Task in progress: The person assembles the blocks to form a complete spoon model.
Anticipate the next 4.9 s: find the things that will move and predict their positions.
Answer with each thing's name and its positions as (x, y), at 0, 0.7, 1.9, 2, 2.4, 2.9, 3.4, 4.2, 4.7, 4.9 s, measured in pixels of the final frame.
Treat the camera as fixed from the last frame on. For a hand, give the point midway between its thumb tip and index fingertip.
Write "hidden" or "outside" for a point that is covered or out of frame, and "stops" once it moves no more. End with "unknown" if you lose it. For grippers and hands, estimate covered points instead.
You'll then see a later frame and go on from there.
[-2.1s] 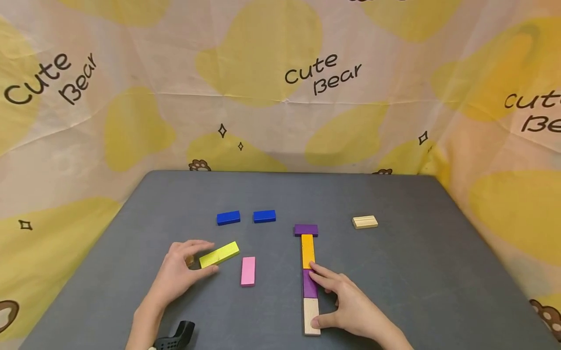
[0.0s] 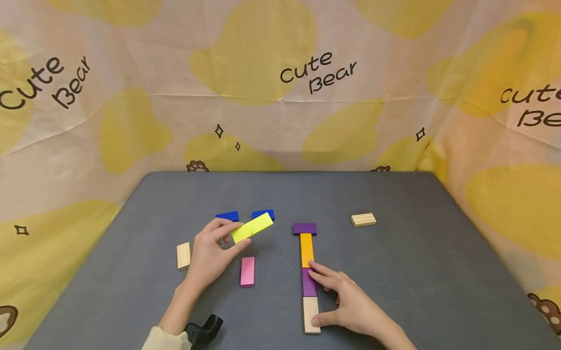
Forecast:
long yellow block: (252, 227) (289, 212) (304, 217) stops
left hand: (243, 236) (280, 216) (291, 219) (291, 220) (292, 221) (292, 221) (292, 221) (294, 246) (305, 273) (306, 278)

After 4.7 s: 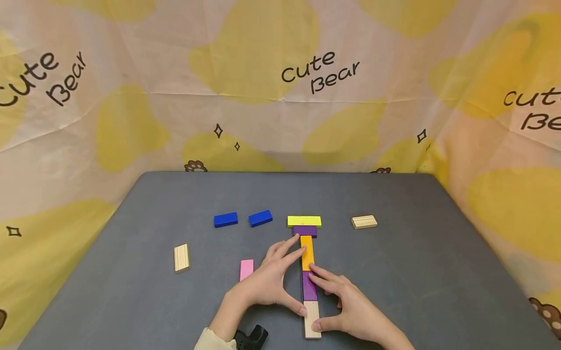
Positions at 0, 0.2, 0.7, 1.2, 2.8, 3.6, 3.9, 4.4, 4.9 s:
right hand: (306, 299) (306, 299) (305, 299) (307, 298) (363, 226) stops

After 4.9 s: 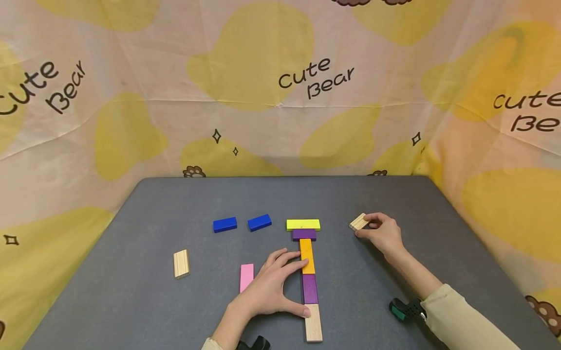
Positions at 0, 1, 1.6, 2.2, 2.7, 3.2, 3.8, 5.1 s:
plain wooden block: (359, 222) (327, 209) (320, 208) stops
right hand: (358, 227) (326, 212) (318, 211) (318, 209) (317, 209) (317, 210) (315, 206) (306, 287)

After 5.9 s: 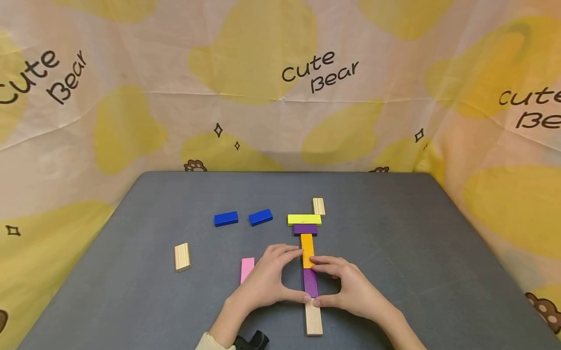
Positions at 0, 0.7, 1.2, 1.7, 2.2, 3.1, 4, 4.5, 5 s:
pink block: (247, 269) (247, 269) (247, 269) (248, 271) (249, 271) (271, 226) (286, 200) (287, 204) (287, 205)
left hand: (304, 275) (243, 268) (244, 274) (245, 275) (246, 274) (267, 229) (281, 200) (283, 205) (282, 205)

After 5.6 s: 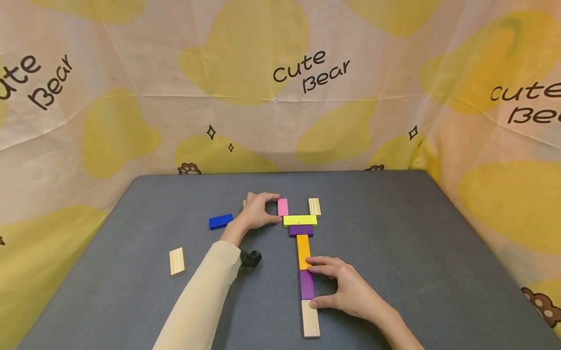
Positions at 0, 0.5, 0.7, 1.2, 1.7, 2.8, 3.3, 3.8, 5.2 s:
blue block: (257, 220) (257, 220) (257, 220) (256, 220) (256, 221) (256, 220) (253, 219) (260, 204) (299, 211)
left hand: (278, 208) (268, 210) (257, 215) (250, 222) (250, 222) (250, 222) (246, 219) (253, 206) (291, 208)

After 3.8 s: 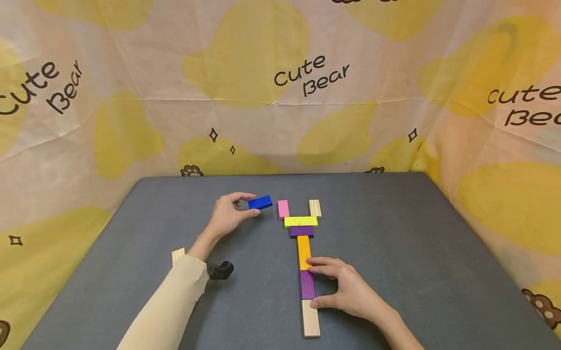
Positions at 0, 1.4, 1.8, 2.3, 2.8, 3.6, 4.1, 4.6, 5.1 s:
blue block: (260, 202) (298, 210) stops
left hand: (254, 206) (291, 208) (292, 207) (291, 207) (292, 207) (291, 207) (278, 210) (235, 220) (171, 247)

